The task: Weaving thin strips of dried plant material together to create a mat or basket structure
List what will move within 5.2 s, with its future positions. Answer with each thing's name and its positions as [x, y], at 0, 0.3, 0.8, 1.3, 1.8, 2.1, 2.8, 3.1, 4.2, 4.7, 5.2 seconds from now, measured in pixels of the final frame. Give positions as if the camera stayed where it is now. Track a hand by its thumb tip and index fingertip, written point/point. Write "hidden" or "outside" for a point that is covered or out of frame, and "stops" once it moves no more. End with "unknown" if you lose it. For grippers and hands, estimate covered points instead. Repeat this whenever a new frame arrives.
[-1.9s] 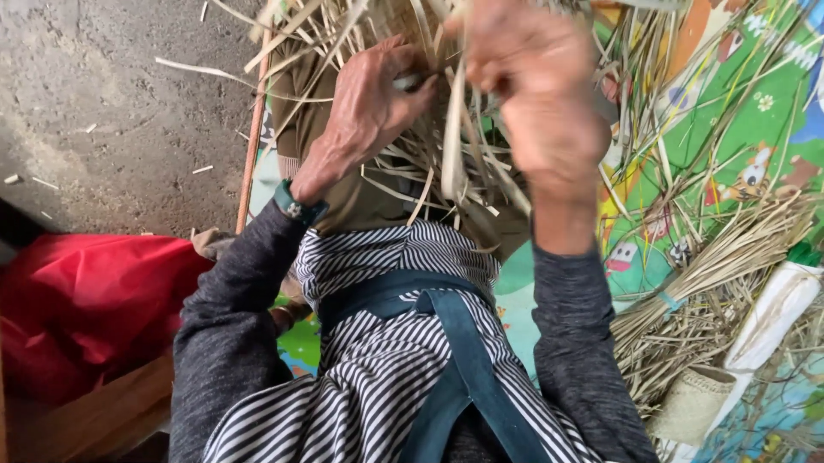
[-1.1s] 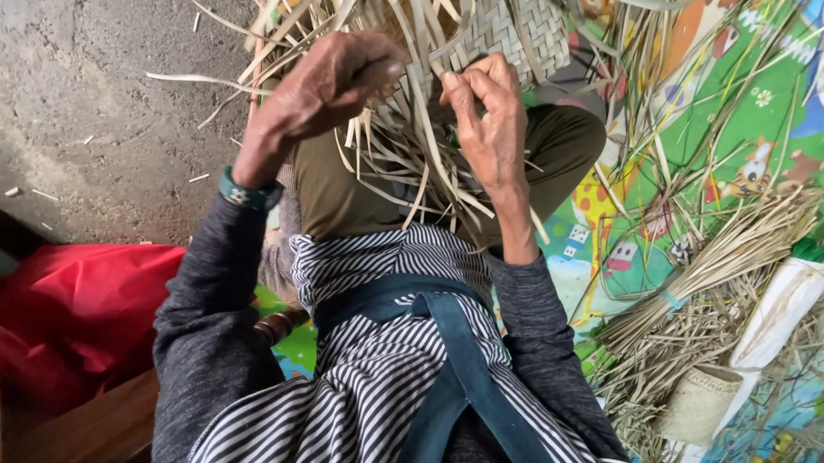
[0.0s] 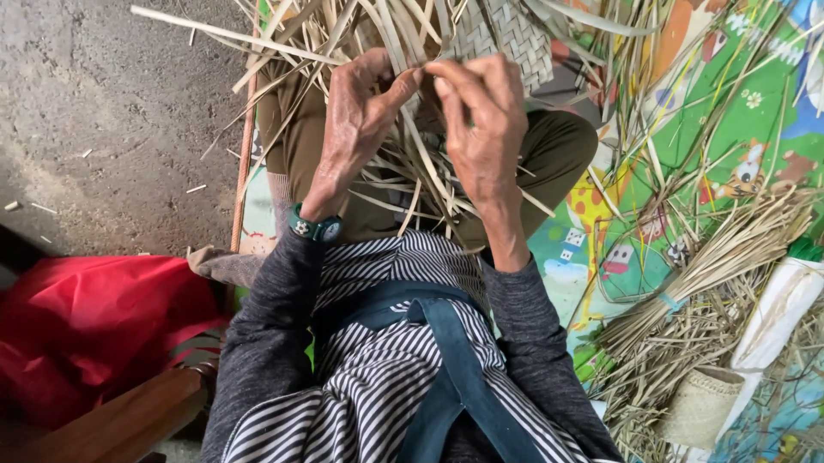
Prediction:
partly woven straw basket: [457, 45] [453, 44] [463, 50] [469, 56] [464, 48] [461, 50] [453, 64] [455, 60] [459, 63] [460, 53] [459, 61]
left hand: [419, 78]/[411, 88] [414, 77]/[406, 82] [418, 68]/[369, 91] [429, 67]/[424, 70] [440, 73]/[427, 74] [432, 76]/[410, 81] [431, 96]/[424, 80] [431, 92]/[435, 72] [448, 78]/[439, 86] [440, 89]/[442, 77] [421, 81]/[399, 86]
right hand: [438, 82]/[431, 69] [417, 60]/[421, 40] [449, 99]/[450, 100] [560, 84]/[558, 87] [450, 102]/[466, 111] [450, 110]/[458, 109] [506, 41]/[518, 34] [442, 70]/[451, 56] [762, 84]/[706, 43] [457, 86]/[452, 60] [431, 85]/[444, 89]

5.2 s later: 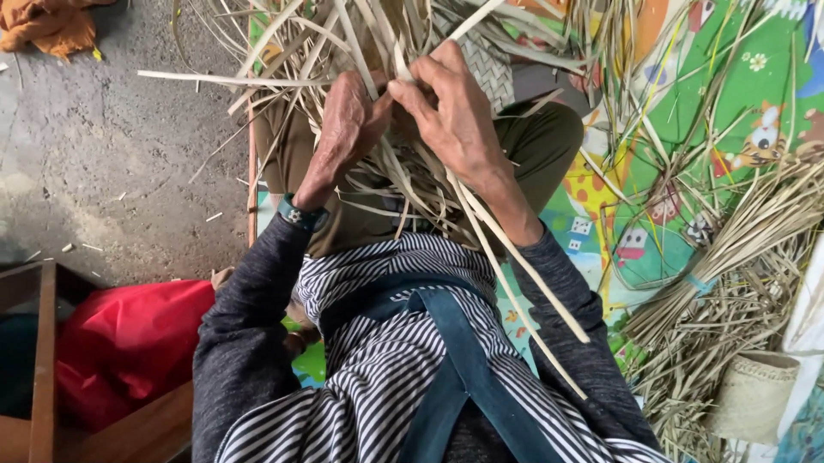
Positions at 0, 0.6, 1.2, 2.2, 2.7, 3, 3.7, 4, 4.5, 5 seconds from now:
partly woven straw basket: [422, 67] [422, 59] [410, 65] [404, 66] [407, 69] [404, 73] [391, 75] [400, 69] stops
left hand: [395, 91]/[375, 99] [403, 90]/[381, 113] [389, 147]/[385, 135] [383, 69]/[380, 62] [318, 62]/outside unknown
right hand: [390, 90]/[406, 93] [418, 73]/[404, 65] [402, 75]/[398, 70] [397, 66]/[400, 71] [398, 66]/[402, 72] [404, 78]/[404, 82] [387, 87]/[388, 82] [367, 82]/[374, 81] [341, 96]/[358, 95] [358, 85]/[364, 85]

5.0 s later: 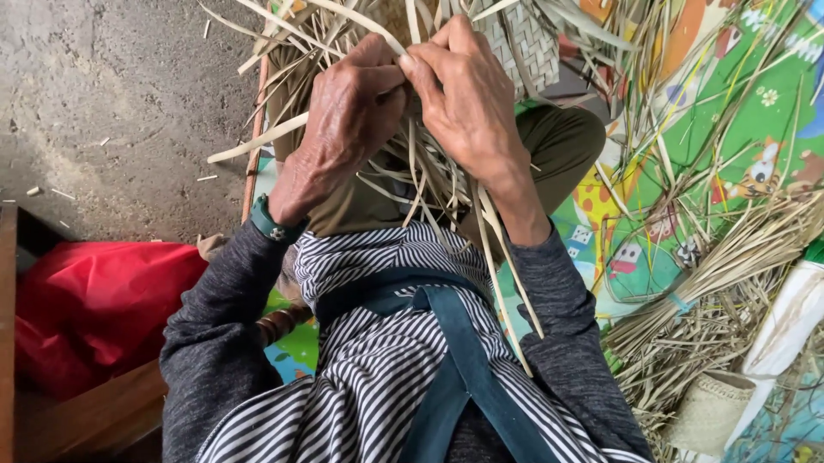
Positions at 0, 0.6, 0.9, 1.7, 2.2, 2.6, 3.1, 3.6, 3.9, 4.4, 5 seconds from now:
left hand: [397, 84]/[400, 103] [400, 87]/[379, 113] [416, 75]/[401, 99] [416, 80]/[384, 102] [418, 88]/[415, 96] [422, 83]/[407, 107] [420, 72]/[408, 101] [426, 68]/[404, 90] [438, 63]/[405, 63] [443, 76]/[436, 63] [434, 79]/[434, 70]
right hand: [408, 60]/[412, 61] [448, 109]/[439, 111] [516, 102]/[505, 100] [434, 118]/[441, 114] [451, 46]/[443, 44] [440, 46]/[441, 45] [478, 88]/[472, 81] [488, 126]/[484, 115] [465, 106]/[476, 104] [470, 79]/[475, 83] [455, 104]/[470, 92]

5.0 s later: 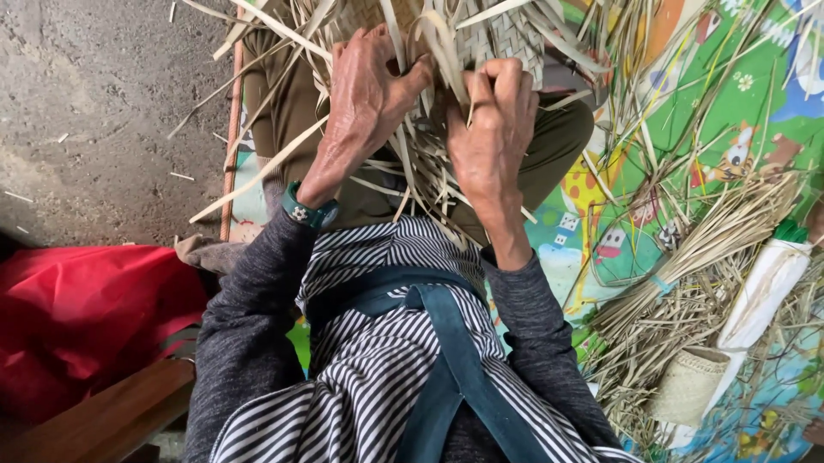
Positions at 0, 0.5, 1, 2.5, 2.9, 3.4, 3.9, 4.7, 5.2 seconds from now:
left hand: [428, 68]/[426, 58] [429, 62]/[426, 54] [444, 67]/[435, 66] [436, 71]/[427, 65] [431, 77]/[423, 68] [431, 85]/[437, 62] [425, 76]/[419, 66] [439, 36]/[408, 34] unknown
right hand: [447, 94]/[463, 82] [460, 90]/[485, 75] [462, 46]/[462, 34] [467, 81]/[473, 102] [464, 78]/[465, 81] [447, 57]/[447, 39] [475, 81]/[469, 67] [609, 120]/[741, 104] [476, 118]/[480, 55]

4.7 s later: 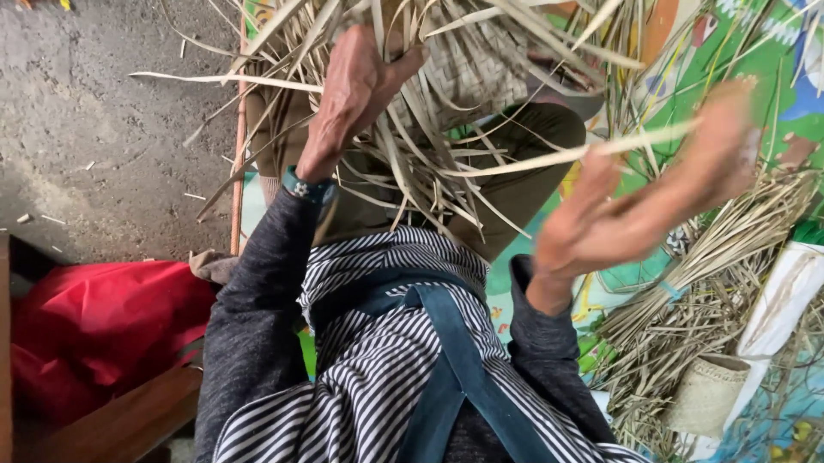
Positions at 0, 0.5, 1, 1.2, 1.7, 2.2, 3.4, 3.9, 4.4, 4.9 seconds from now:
right hand: [571, 125]/[681, 103] [462, 130]/[458, 71] [437, 129]/[456, 75] [421, 133]/[437, 95] [413, 169]/[410, 143] [402, 161]/[404, 140] [453, 74]/[451, 65] [452, 79]/[451, 68] [453, 78]/[453, 68] [460, 29]/[443, 8]

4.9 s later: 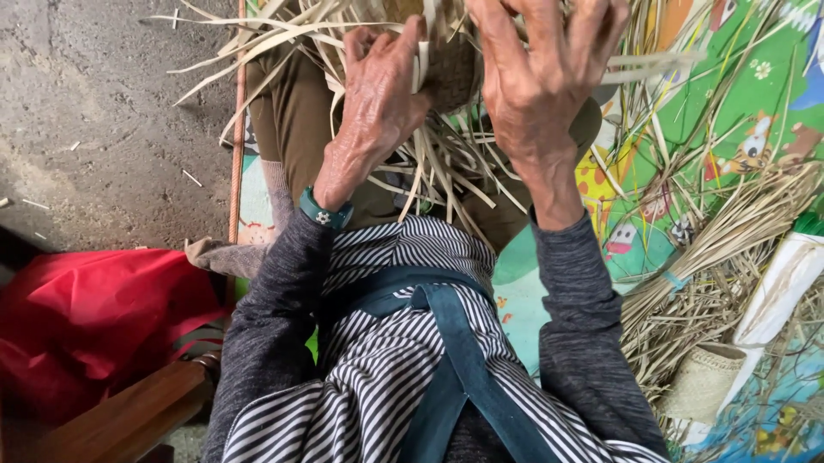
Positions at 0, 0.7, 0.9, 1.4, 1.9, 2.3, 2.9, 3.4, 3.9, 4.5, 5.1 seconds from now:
partly woven straw basket: [457, 39] [469, 33] [467, 30] [468, 28] [460, 24] [459, 18] [451, 23] [463, 11] [443, 24] [429, 14] [435, 16]
left hand: [422, 90]/[425, 34] [447, 88]/outside [413, 48]/outside [360, 64]/[351, 55] [429, 43]/[409, 54] [432, 55]/[407, 67] [440, 78]/[416, 82] [449, 67]/[435, 60] [412, 81]/[378, 58] [448, 20]/outside outside
right hand: [482, 0]/outside [495, 89]/[488, 76] [461, 117]/[458, 99] [461, 114]/[454, 91] [448, 125]/[444, 99] [486, 27]/outside [483, 20]/[490, 13] [429, 71]/[424, 73] [460, 17]/[446, 7] [445, 32]/[448, 11] [445, 25]/[447, 21]

